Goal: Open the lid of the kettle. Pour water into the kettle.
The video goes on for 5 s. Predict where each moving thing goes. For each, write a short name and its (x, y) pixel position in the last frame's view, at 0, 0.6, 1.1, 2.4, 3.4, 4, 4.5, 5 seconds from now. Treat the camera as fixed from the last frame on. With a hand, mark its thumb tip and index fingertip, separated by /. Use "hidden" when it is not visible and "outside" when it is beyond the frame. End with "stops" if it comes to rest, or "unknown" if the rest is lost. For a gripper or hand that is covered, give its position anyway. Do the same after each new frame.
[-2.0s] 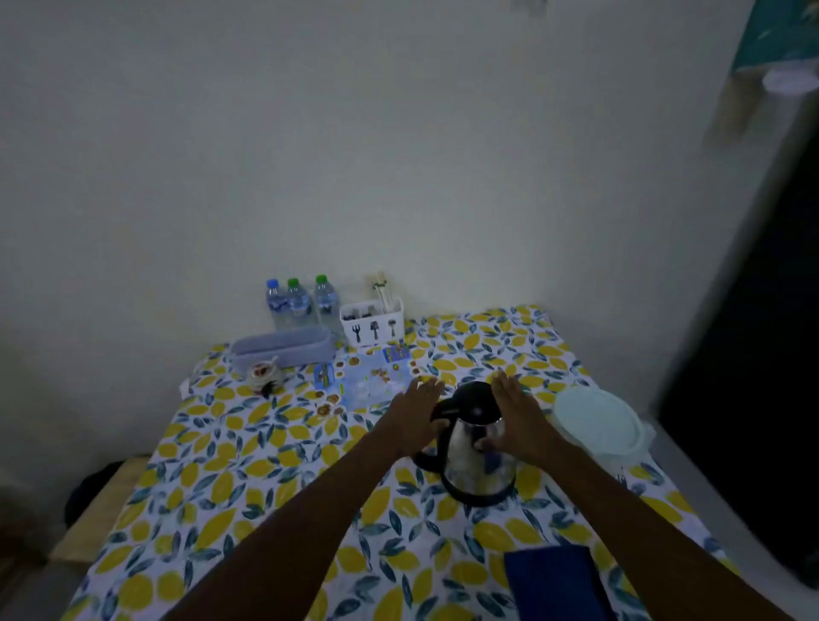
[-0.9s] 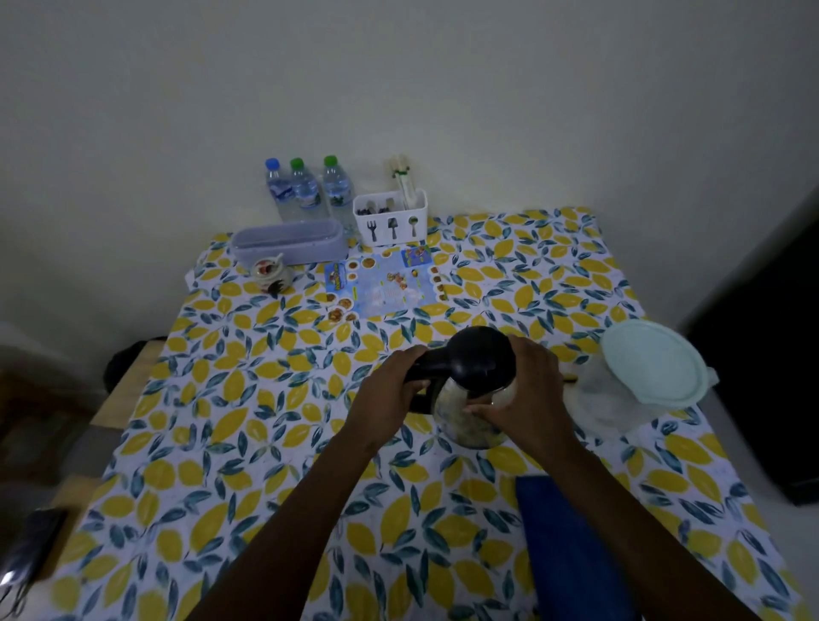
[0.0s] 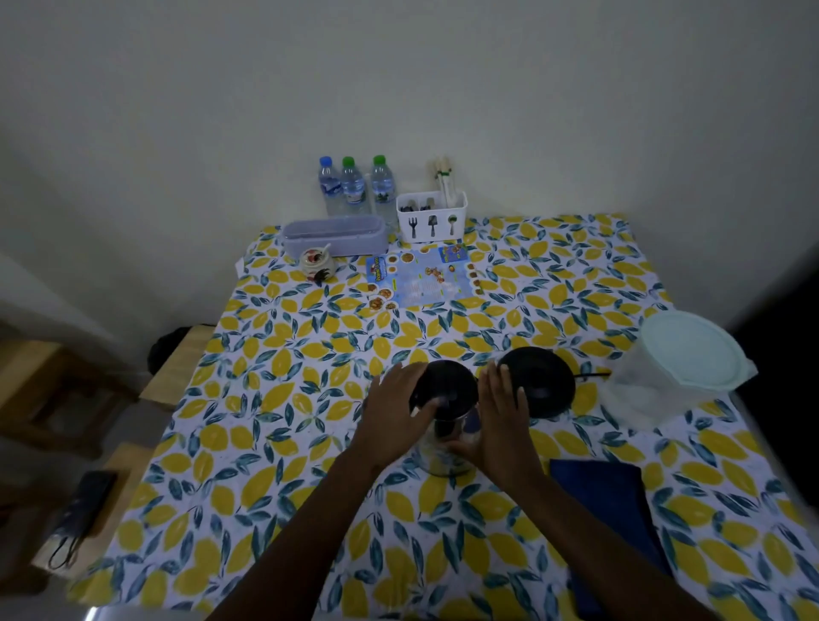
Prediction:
translucent plastic pitcher with mint lid: (669, 371) (669, 371) (669, 371) (669, 370) (618, 391) (540, 351) (530, 348) (524, 343)
left hand: (438, 396)/(427, 366) (398, 374)/(401, 353) (372, 373)/(345, 345) (702, 404)/(695, 347) (650, 438)/(643, 362) (546, 392)/(521, 322) (534, 380)/(484, 327) (530, 379)/(475, 326)
right hand: (436, 440)/(482, 373) (440, 442)/(479, 382) (447, 442)/(488, 378) (741, 352)/(727, 362) (679, 355)/(695, 390) (543, 296)/(590, 310) (501, 297)/(545, 299) (490, 293)/(533, 295)

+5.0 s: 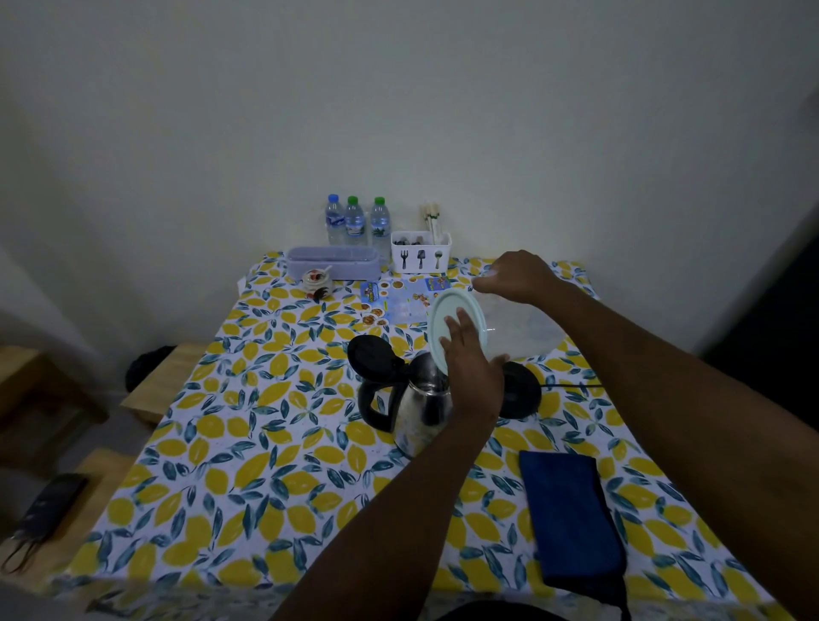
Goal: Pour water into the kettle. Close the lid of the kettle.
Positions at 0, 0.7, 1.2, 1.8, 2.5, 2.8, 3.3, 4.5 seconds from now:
translucent plastic pitcher with mint lid: (499, 329) (500, 329) (522, 352) (622, 374) (635, 370) stops
left hand: (504, 353)/(463, 309) (504, 357)/(466, 309) (524, 377)/(515, 320) (624, 384)/(644, 347) (636, 397)/(654, 360) (595, 391)/(604, 361) (445, 376)/(444, 349) (447, 375)/(448, 356)
right hand: (475, 286)/(507, 287) (482, 287)/(512, 286) (541, 310)/(556, 326) (663, 350)/(661, 361) (689, 352)/(678, 352) (647, 370)/(661, 348) (473, 411)/(495, 359) (440, 409)/(465, 369)

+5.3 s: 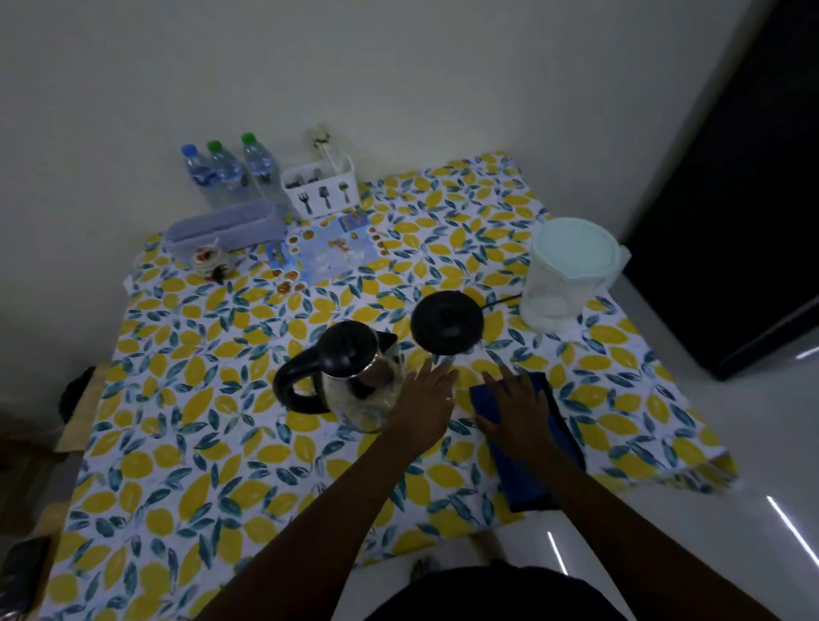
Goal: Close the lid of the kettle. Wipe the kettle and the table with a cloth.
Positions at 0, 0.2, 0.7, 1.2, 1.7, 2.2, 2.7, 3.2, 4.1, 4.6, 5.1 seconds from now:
steel electric kettle with black lid and handle: (360, 376) (360, 376) (360, 376) (347, 381) (338, 384) (355, 381) (355, 376) (354, 372) (343, 329) (337, 320) (337, 319)
blue cloth: (526, 439) (527, 436) (503, 416) (367, 349) (356, 354) (380, 335) (395, 374) (377, 421) (431, 381) (415, 391) (364, 423)
left hand: (452, 397)/(454, 367) (459, 413)/(459, 384) (434, 388)/(434, 366) (332, 358)/(324, 345) (320, 367)/(319, 343) (344, 361)/(333, 342) (342, 364)/(328, 337) (343, 367)/(327, 341) (288, 346)/(287, 338) (294, 385)/(275, 365) (296, 485)/(289, 461)
right hand: (472, 418)/(488, 376) (491, 440)/(505, 397) (501, 391)/(495, 363) (350, 329)/(346, 305) (327, 365)/(336, 338) (338, 312)/(348, 315) (390, 333)/(380, 341) (394, 397)/(412, 381) (420, 378)/(430, 351) (386, 396)/(385, 375) (354, 447)/(338, 443)

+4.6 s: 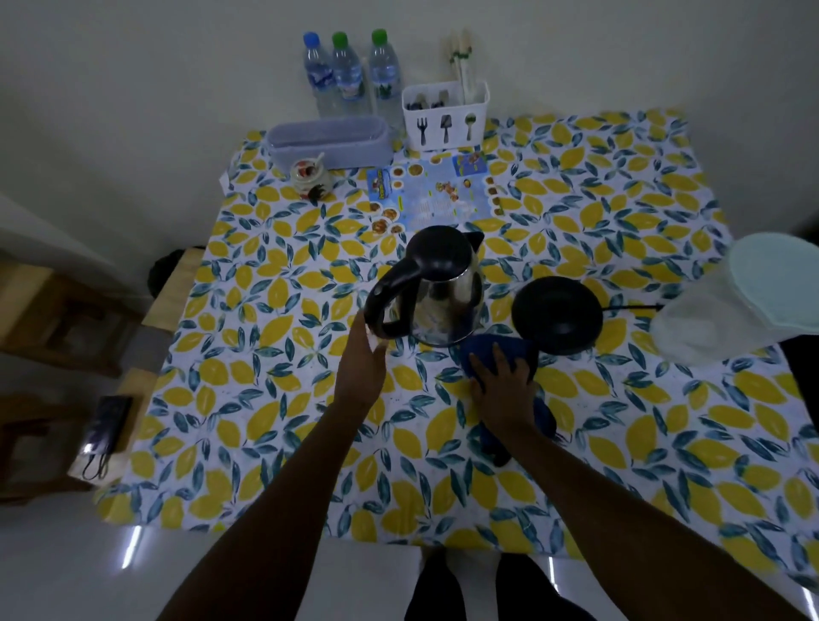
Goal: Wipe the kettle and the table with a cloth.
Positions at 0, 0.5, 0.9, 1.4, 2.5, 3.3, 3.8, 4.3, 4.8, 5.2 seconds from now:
blue cloth: (504, 384) (439, 404) (428, 408) (415, 462) (498, 441) (539, 447) (507, 458) (501, 402) (435, 477) (446, 510)
left hand: (383, 347)/(368, 318) (361, 443)/(357, 416) (362, 458)/(354, 431) (351, 466)/(351, 441) (373, 467)/(363, 436) (428, 467)/(419, 431) (429, 467)/(417, 431) (416, 463)/(409, 428) (353, 481)/(349, 461) (350, 485)/(352, 454)
right hand: (472, 381)/(474, 357) (427, 425)/(410, 413) (424, 429)/(401, 420) (412, 490)/(385, 485) (500, 450)/(461, 443) (518, 445)/(507, 409) (499, 464)/(481, 429) (487, 407)/(472, 375) (445, 491)/(412, 468) (456, 525)/(426, 518)

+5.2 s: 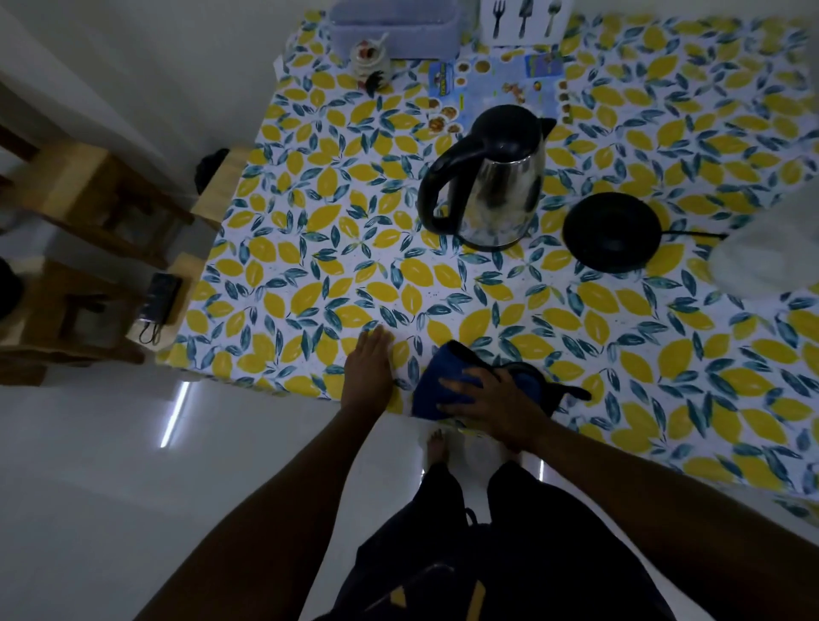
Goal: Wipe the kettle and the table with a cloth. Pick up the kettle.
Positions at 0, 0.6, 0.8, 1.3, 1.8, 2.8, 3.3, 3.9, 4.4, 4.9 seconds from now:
steel electric kettle with black lid and handle: (499, 179) (499, 179) (499, 179) (499, 179) (499, 179) (499, 179) (499, 179) (496, 185) (528, 175) (652, 172)
blue cloth: (472, 388) (560, 365) (574, 301) (539, 284) (476, 296) (690, 377) (658, 357) stops
left hand: (383, 362)/(387, 337) (475, 361)/(468, 323) (476, 359)/(468, 321) (447, 348)/(436, 311) (407, 350)/(401, 317) (576, 357)/(574, 316) (525, 282)/(518, 241) (460, 182)/(448, 147) (488, 156)/(490, 147) (618, 135)/(616, 124)
right hand: (477, 411)/(449, 400) (545, 379)/(526, 348) (555, 309)/(541, 273) (519, 301)/(509, 269) (461, 325)/(445, 297) (633, 375)/(641, 345) (573, 286)/(593, 243) (498, 194)/(526, 109) (537, 181)/(583, 95) (655, 173)/(739, 89)

